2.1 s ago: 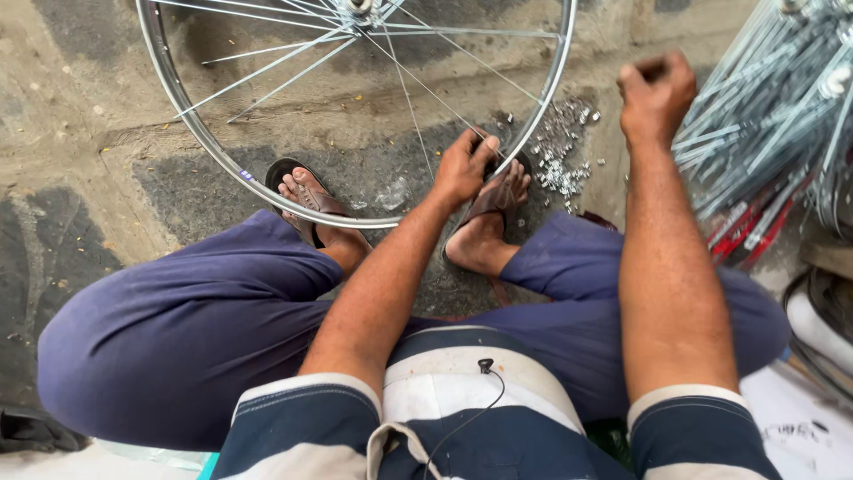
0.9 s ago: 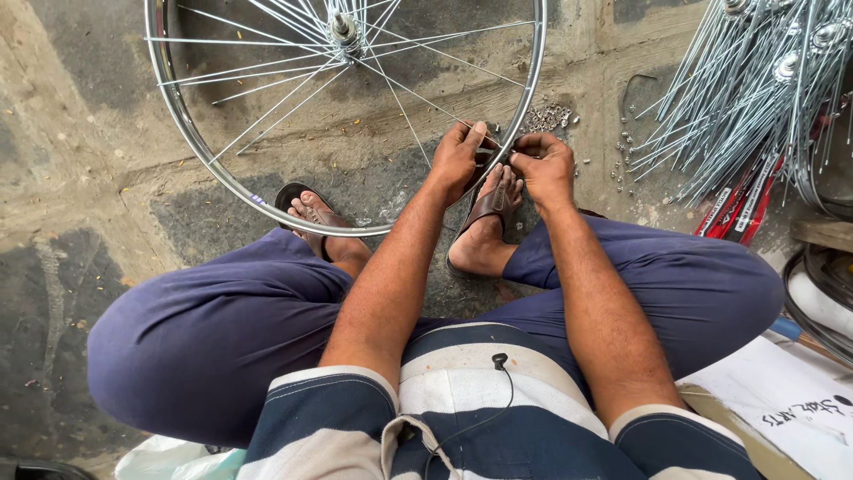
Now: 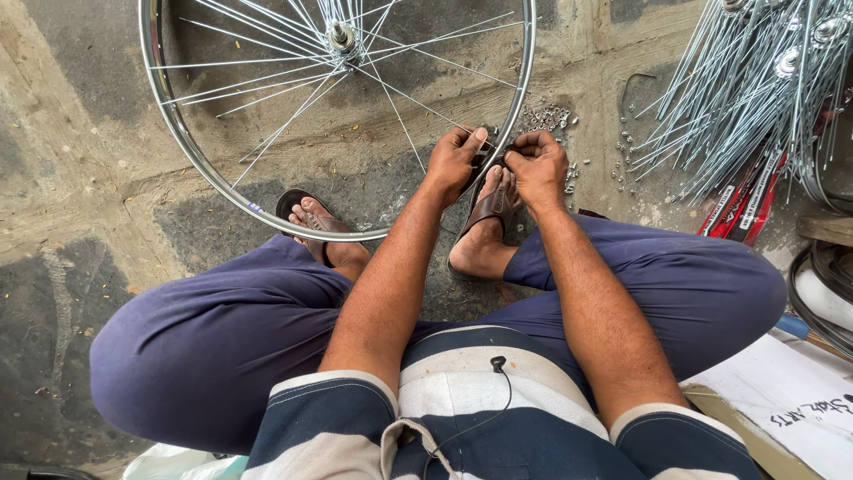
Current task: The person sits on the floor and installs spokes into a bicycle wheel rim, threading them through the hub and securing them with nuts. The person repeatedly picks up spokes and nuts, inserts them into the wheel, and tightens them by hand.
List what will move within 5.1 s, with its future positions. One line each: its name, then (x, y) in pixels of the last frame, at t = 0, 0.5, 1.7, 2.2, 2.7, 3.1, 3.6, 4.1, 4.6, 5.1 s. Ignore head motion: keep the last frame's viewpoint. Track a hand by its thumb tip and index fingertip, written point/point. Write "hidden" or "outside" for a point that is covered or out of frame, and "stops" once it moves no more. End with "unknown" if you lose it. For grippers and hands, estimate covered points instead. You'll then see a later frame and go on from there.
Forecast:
bicycle wheel with spokes: (339, 56) (341, 52) (341, 53) (342, 53) (344, 53) (361, 48) (349, 38) (343, 39) (347, 50) (335, 45)
small silver spoke nut: hidden hidden hidden hidden hidden hidden hidden (627, 122) (576, 114) (500, 158)
left hand: (481, 129)/(485, 140) (482, 129)/(487, 139) (481, 127)/(484, 141) (477, 127)/(482, 142) (486, 135)/(478, 147) (468, 151)/(459, 145) (490, 148)/(485, 151) (485, 145)/(482, 149) (487, 142)/(482, 148) (474, 125)/(479, 138)
right hand: (508, 153)/(517, 143) (510, 142)/(514, 139) (513, 141)/(516, 136) (505, 151)/(501, 144) (503, 149)/(501, 145) (530, 116)/(527, 116) (594, 129)/(601, 125) (630, 125)/(638, 124) (591, 97)/(596, 93) (505, 157)/(506, 147)

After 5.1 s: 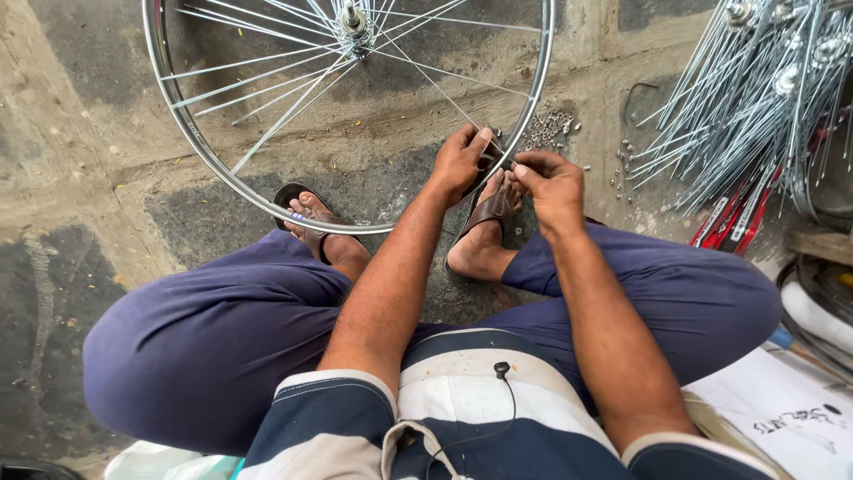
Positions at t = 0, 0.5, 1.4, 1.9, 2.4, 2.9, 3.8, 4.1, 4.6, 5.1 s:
bicycle wheel with spokes: (350, 44) (348, 44) (352, 96) (353, 50) (353, 42) (350, 41) (354, 38) (361, 38) (366, 41) (366, 49)
left hand: (488, 132)/(491, 144) (492, 133)/(492, 147) (495, 132)/(492, 145) (493, 131)/(492, 145) (494, 129)/(494, 144) (493, 130)/(490, 147) (491, 130)/(489, 136) (487, 124)/(485, 133) (384, 89)/(372, 82) (387, 73)/(389, 77)
right hand: (518, 165)/(519, 155) (513, 163)/(512, 155) (520, 156)/(528, 143) (520, 152)/(521, 144) (519, 150)/(520, 146) (520, 149)/(518, 146) (520, 152)/(516, 140) (516, 147)/(510, 133) (522, 141)/(515, 137) (510, 141)/(510, 142)

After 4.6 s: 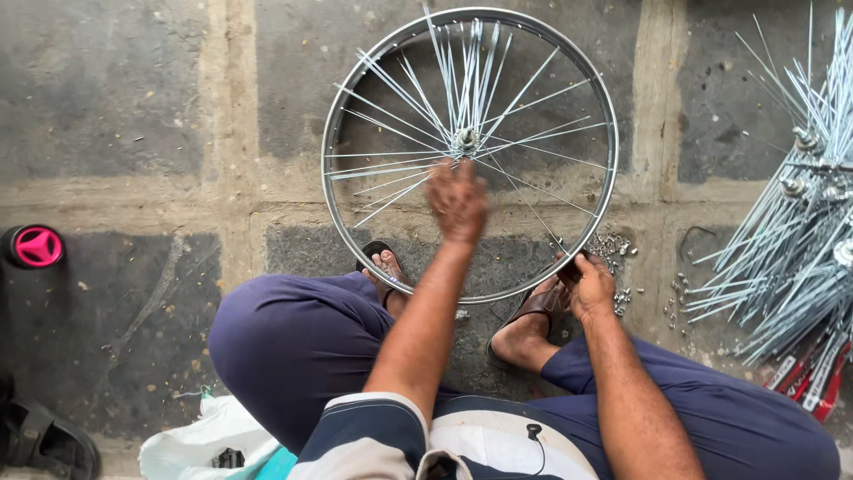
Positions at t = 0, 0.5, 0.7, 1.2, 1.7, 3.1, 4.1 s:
bicycle wheel with spokes: (469, 151) (469, 156) (469, 150) (464, 162) (469, 162) (473, 163) (456, 177)
left hand: (477, 185)/(469, 178) (481, 175)/(480, 178) (443, 143)/(446, 143) (423, 157)/(417, 159) (492, 226)/(477, 226) (546, 269)/(543, 275) (555, 266)/(554, 274)
right hand: (581, 255)/(574, 251) (570, 251)/(569, 253) (567, 253)/(571, 254) (552, 262)/(568, 250) (544, 263)/(571, 249) (582, 240)/(595, 231) (706, 297)/(709, 294)

